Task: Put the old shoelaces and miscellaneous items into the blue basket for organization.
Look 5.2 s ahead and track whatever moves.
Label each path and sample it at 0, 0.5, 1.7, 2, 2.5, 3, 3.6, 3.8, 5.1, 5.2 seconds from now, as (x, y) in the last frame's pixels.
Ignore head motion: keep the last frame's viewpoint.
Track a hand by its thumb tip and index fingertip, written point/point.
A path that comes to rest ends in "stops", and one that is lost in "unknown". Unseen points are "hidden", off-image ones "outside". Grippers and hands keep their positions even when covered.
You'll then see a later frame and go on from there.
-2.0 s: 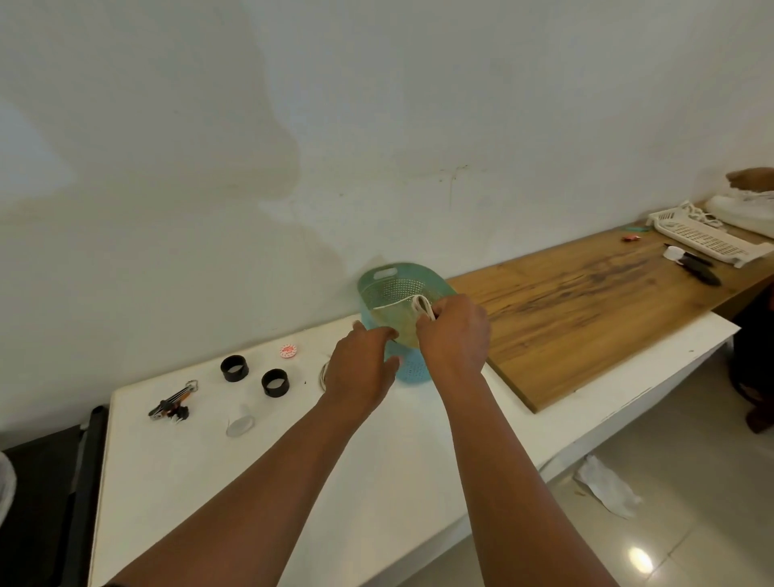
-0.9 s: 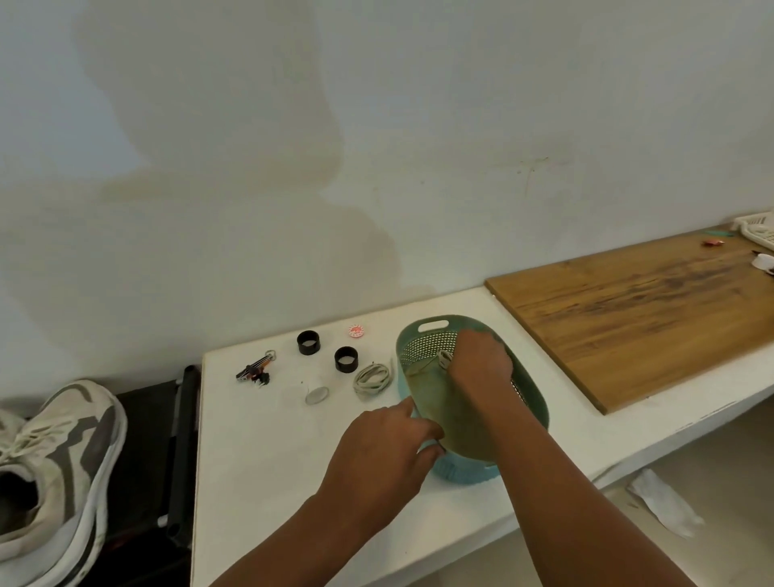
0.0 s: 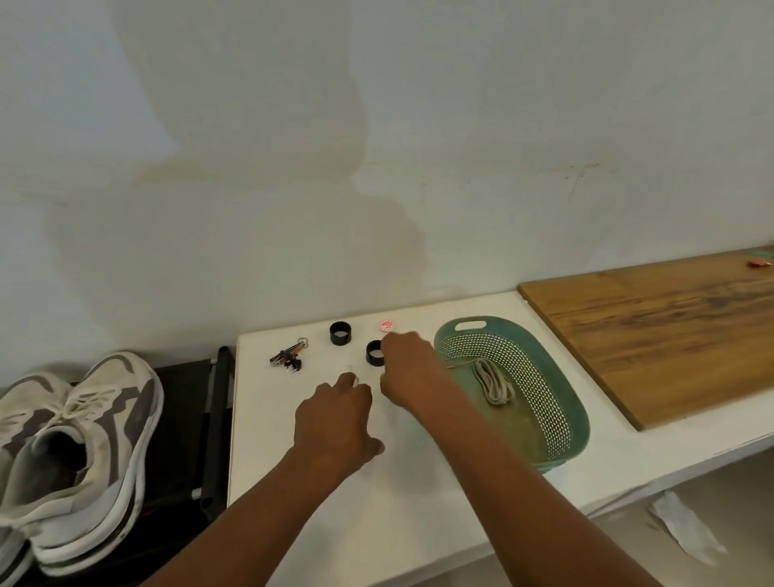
round coiled shoelace: hidden hidden (457, 356) (445, 368) (451, 382) (447, 393) (454, 394) (453, 391) (450, 396) (449, 383)
left hand: (381, 440)/(363, 395) (363, 457)/(359, 406) (366, 407)/(352, 366) (361, 406)/(346, 367) (366, 405)/(350, 367) (367, 406)/(351, 368) (367, 400)/(353, 364) (417, 382)/(404, 345) (484, 410)/(453, 340) (475, 398)/(446, 339)
right hand: (392, 369)/(389, 354) (388, 395)/(388, 369) (465, 366)/(467, 358) (449, 382)/(445, 364) (473, 378)/(471, 376) (452, 382)/(449, 380) (463, 372)/(453, 370) (477, 359)/(479, 353) (453, 371)/(461, 349) (457, 366)/(467, 346)

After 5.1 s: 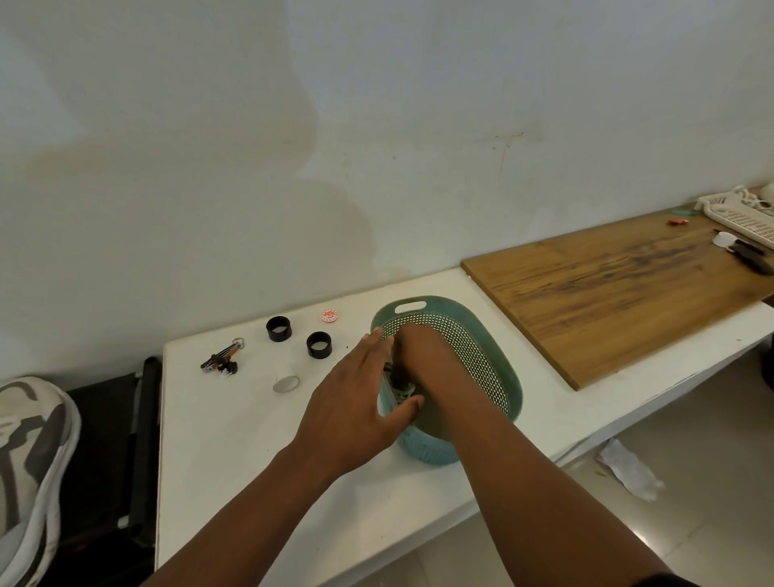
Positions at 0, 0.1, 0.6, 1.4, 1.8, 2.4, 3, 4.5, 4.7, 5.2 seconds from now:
black plastic ring: (319, 345) (319, 345) (319, 345) (373, 331) (411, 321) (465, 418) (463, 420) (465, 429) stops
clear plastic cap: (287, 380) (287, 380) (287, 380) (272, 373) (359, 346) hidden hidden (426, 427) stops
left hand: (421, 391)/(387, 323) (411, 380)/(380, 323) (299, 379)/(280, 343) (276, 372)/(272, 368) (376, 353)/(357, 339) (434, 416)/(428, 388) (437, 428)/(430, 396) (367, 357)/(383, 354) (287, 330)/(287, 311) (283, 325)/(285, 307)
right hand: (400, 354)/(408, 330) (402, 348)/(412, 326) (326, 348)/(311, 328) (305, 346)/(294, 324) (428, 321)/(417, 306) (466, 418)/(454, 395) (464, 413)/(458, 403) (415, 329)/(404, 331) (354, 307)/(339, 301) (326, 319)/(310, 308)

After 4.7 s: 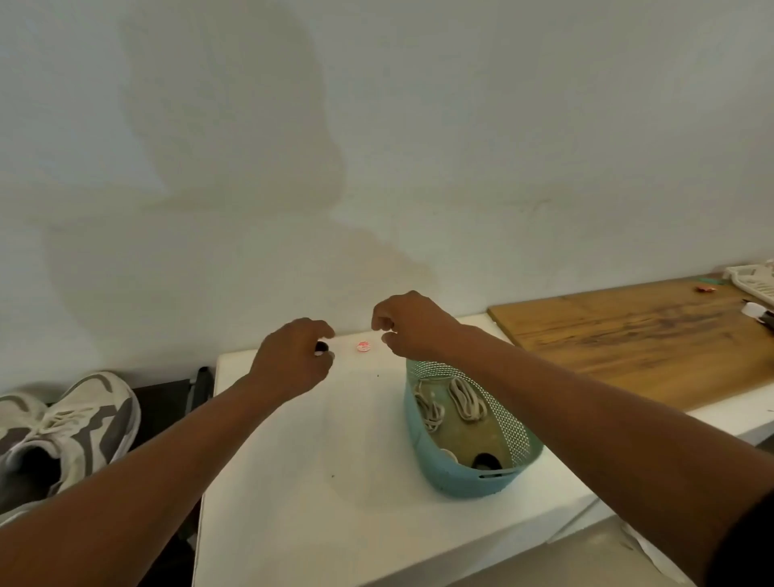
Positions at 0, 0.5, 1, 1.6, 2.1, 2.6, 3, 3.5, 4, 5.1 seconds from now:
black plastic ring: (321, 347) (321, 347) (321, 346) (422, 347) (435, 431) (426, 437) stops
small pink cap: (363, 346) (355, 349) (347, 351) (454, 364) (461, 435) (458, 444) (456, 452) stops
left hand: (329, 351)/(330, 335) (321, 350)/(324, 334) (319, 351)/(319, 336) (429, 363)/(433, 342) (444, 430)/(445, 407) (436, 425)/(438, 407) (437, 431)/(438, 407) (411, 377)/(426, 371) (233, 400)/(236, 393) (263, 380)/(259, 378)
right hand: (388, 337)/(376, 331) (359, 349)/(345, 338) (357, 353)/(350, 348) (454, 375)/(453, 366) (448, 426)/(451, 414) (452, 434)/(446, 412) (450, 437)/(444, 419) (470, 403)/(463, 409) (336, 371)/(320, 369) (293, 364)/(284, 364)

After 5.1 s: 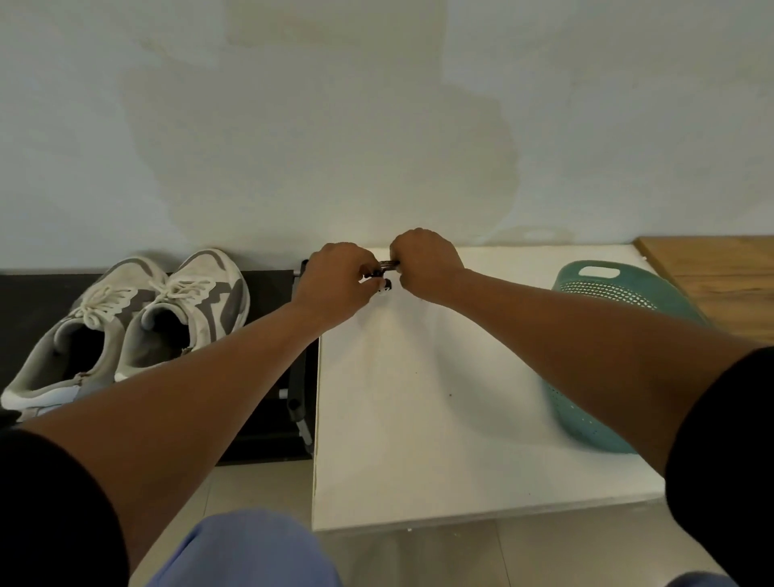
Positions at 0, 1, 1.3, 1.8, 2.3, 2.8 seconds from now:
blue perforated basket: (623, 353) (623, 353) (623, 353) (623, 353) (647, 372) (617, 314)
metal keychain with black charm: (383, 271) (656, 360) (648, 376) (658, 395) stops
left hand: (383, 278)/(378, 275) (647, 363)/(634, 343) (628, 357)/(618, 347) (650, 351)/(643, 303) (657, 415)/(595, 330) (626, 347)/(619, 310)
right hand: (413, 267)/(402, 265) (653, 371)/(666, 358) (652, 373)/(666, 369) (679, 358)/(670, 343) (676, 442)/(695, 368) (643, 377)/(662, 323)

